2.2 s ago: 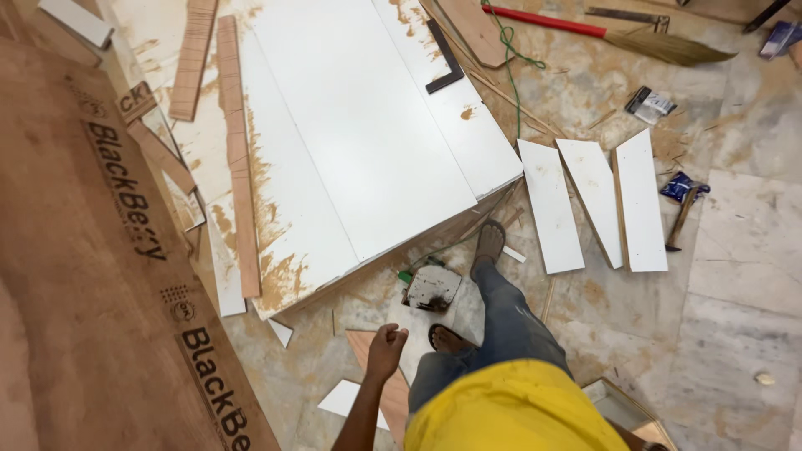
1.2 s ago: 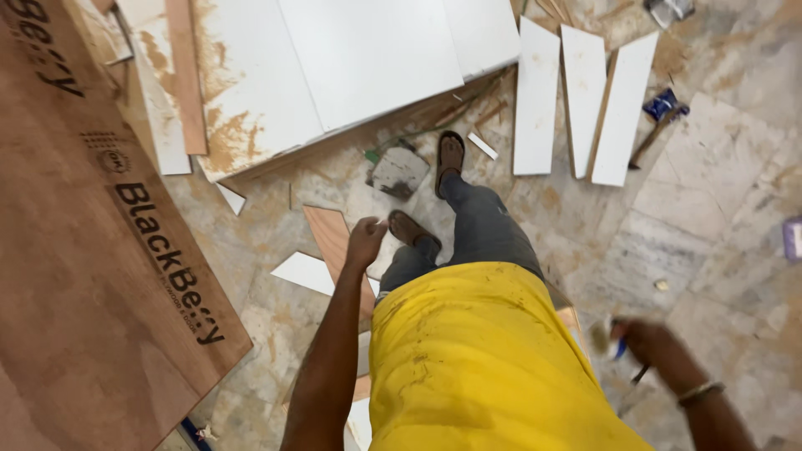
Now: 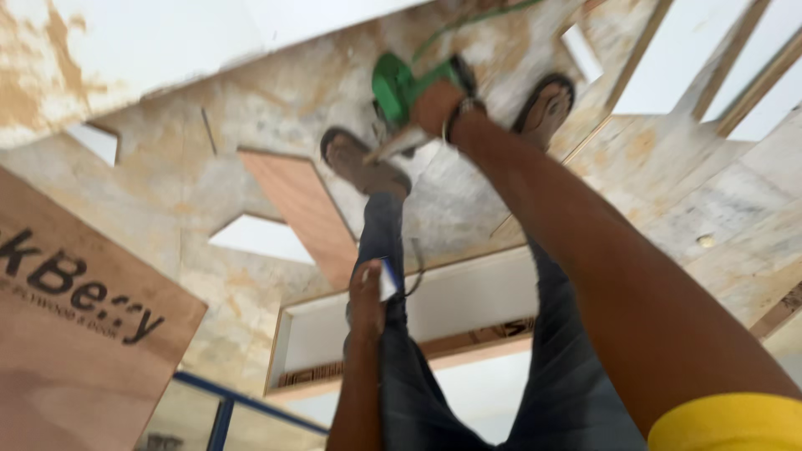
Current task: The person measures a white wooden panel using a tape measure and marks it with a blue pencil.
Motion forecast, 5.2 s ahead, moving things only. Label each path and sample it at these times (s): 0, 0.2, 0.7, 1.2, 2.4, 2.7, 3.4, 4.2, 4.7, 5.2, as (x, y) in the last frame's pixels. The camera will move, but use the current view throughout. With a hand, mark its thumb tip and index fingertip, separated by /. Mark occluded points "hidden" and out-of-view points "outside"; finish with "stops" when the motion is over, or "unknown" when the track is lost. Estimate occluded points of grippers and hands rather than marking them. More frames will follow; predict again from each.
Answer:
blue and white tape measure: (386, 279) (370, 265) outside outside outside outside outside outside stops
green circular saw with white base plate: (414, 103) (497, 144) (672, 89) outside outside stops
large white wooden panel: (320, 13) (320, 13) (320, 13) (320, 13) (320, 13) (320, 13) (320, 13) outside outside outside
left hand: (375, 265)/(381, 268) (367, 245)/(366, 246) outside outside outside outside outside (415, 26)/outside (431, 25)/outside (436, 26)/outside
right hand: (427, 116)/(435, 115) (493, 202)/(500, 194) (665, 155)/(653, 166) (771, 37)/(741, 34) outside (603, 17)/outside outside outside outside outside

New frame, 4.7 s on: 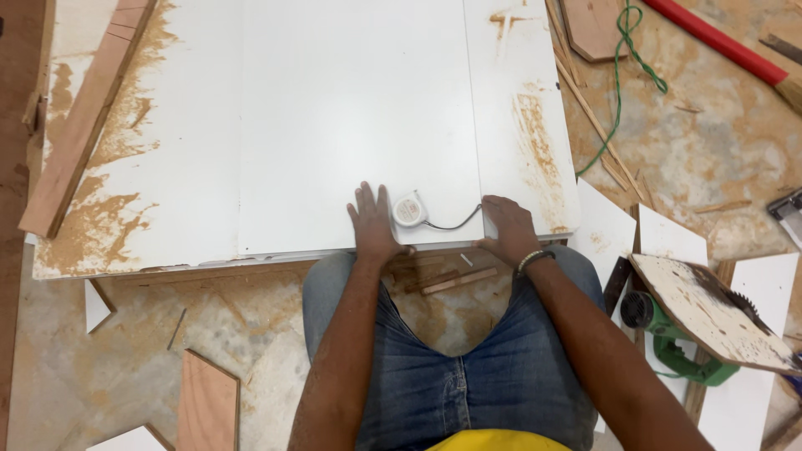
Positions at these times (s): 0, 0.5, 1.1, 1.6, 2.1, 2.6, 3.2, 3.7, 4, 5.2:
blue and white tape measure: (409, 212) (409, 212) (409, 212) (409, 212) (409, 212) (409, 212) (464, 196) (483, 188) (476, 182) (466, 190)
large white wooden panel: (357, 100) (347, 104) (397, 160) (418, 82) (418, 44) (401, 175) stops
left hand: (413, 252)/(376, 186) (418, 257)/(378, 189) (384, 225)/(325, 222) (371, 224)/(318, 221) (355, 219)/(302, 219) (365, 218)/(314, 201) (475, 214)/(459, 187) (500, 193)/(494, 169) (491, 194)/(480, 175) (468, 196)/(467, 192)
right hand: (476, 247)/(483, 205) (479, 246)/(487, 203) (454, 270)/(463, 219) unknown

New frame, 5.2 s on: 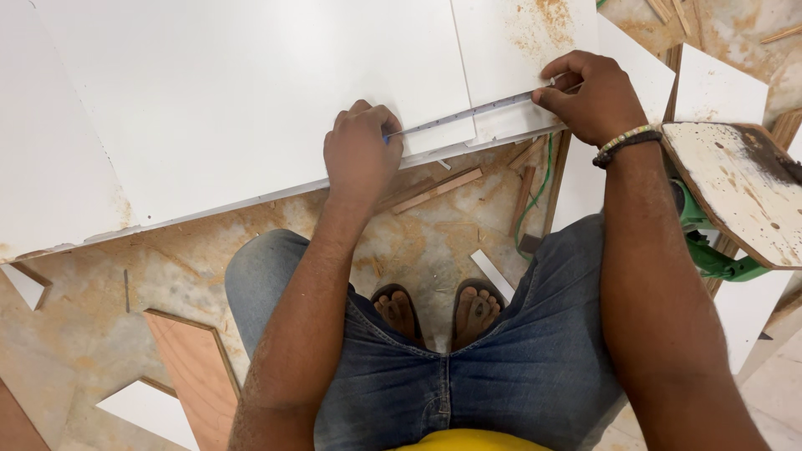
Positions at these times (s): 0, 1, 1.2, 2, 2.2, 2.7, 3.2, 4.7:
light blue pencil: hidden hidden hidden hidden (529, 96) (561, 106) (538, 114) (534, 112)
right hand: (537, 95)/(550, 82) (571, 37)/(582, 26) (545, 63)/(552, 58) (539, 85)/(523, 92) (536, 90)/(511, 103) (510, 114)/(513, 114) (499, 119)/(497, 114) (501, 122)/(496, 123)

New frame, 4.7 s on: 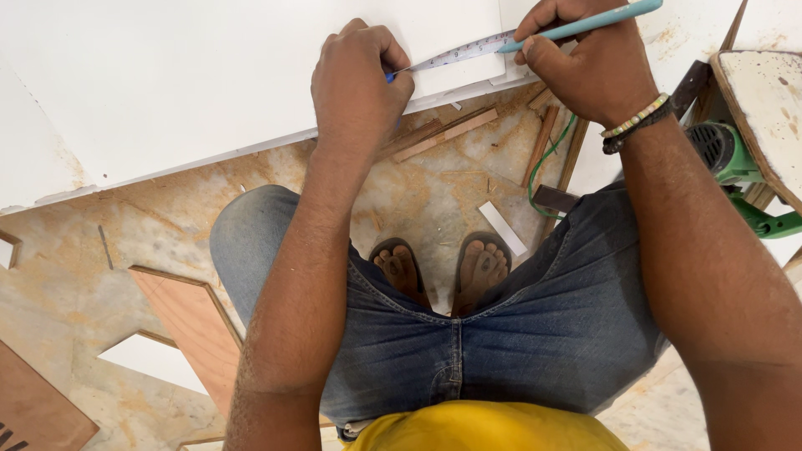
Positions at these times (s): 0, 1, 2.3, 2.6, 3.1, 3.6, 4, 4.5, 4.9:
blue and white tape measure: (391, 78) (392, 81) (391, 82) (392, 81) (398, 103) (408, 107) (407, 107) (405, 110) (406, 113)
light blue pencil: (579, 26) (578, 27) (576, 26) (584, 20) (628, 33) (603, 43) (577, 37) stops
left hand: (403, 75)/(398, 75) (404, 77)/(398, 76) (403, 75)/(402, 76) (404, 78)/(402, 77) (411, 77)/(406, 76) (420, 80)/(412, 81) stops
right hand: (533, 41)/(526, 42) (532, 40)/(529, 42) (523, 38)/(528, 39) (535, 41)/(535, 60) (599, 16)/(572, 41) (563, 45)/(561, 40) (538, 48)/(537, 43) stops

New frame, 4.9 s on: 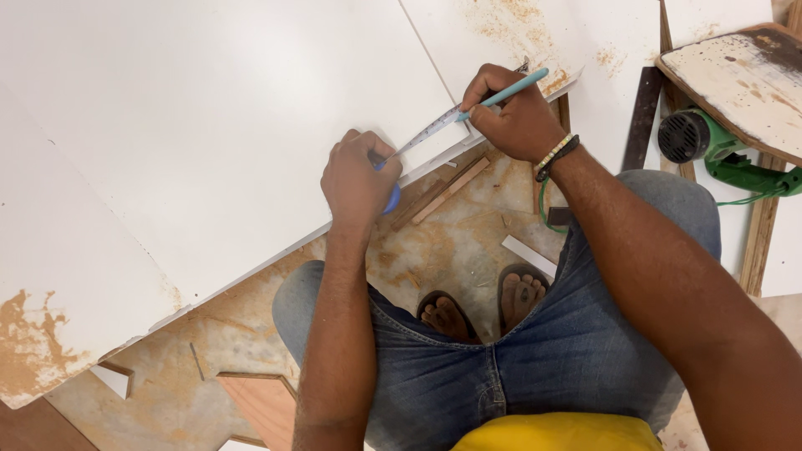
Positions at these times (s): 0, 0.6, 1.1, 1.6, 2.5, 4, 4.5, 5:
blue and white tape measure: (387, 188) (387, 194) (425, 177) (448, 172) (443, 174) (374, 138) (377, 144) (377, 147)
light blue pencil: (503, 95) (482, 121) (470, 147) (469, 151) (469, 164) (483, 84) stops
left hand: (395, 162)/(388, 164) (399, 160)/(390, 163) (485, 228)/(457, 229) (522, 229)/(488, 243) (460, 175)/(438, 155) (391, 127)/(385, 132) stops
right hand: (474, 109)/(473, 110) (473, 117)/(458, 97) (467, 130)/(468, 139) (471, 137)/(460, 144) (455, 151)/(451, 153) (454, 83)/(449, 82) (459, 81)/(443, 86) (462, 85)/(443, 89)

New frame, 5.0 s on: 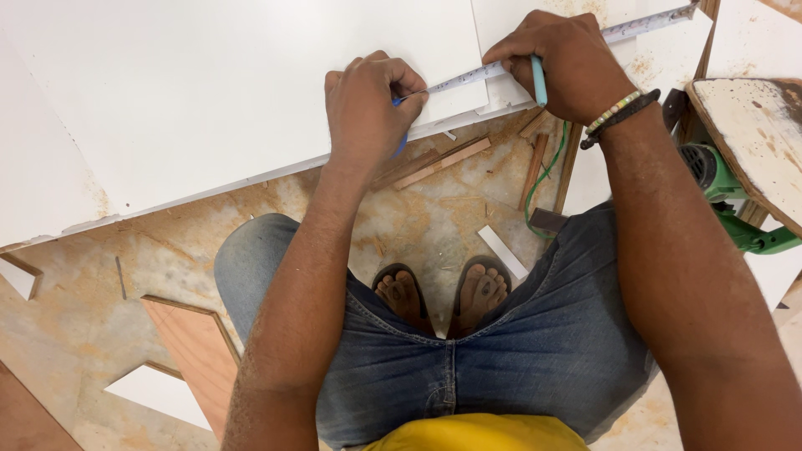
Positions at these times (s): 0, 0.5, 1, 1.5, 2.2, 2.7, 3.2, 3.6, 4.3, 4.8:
light blue pencil: (538, 75) (574, 31) (574, 47) (566, 63) (549, 67) stops
right hand: (516, 66)/(493, 64) outside/(523, 38) (538, 45)/(524, 56) (528, 63)/(526, 65) (507, 74)/(508, 70) (507, 75)/(511, 75) stops

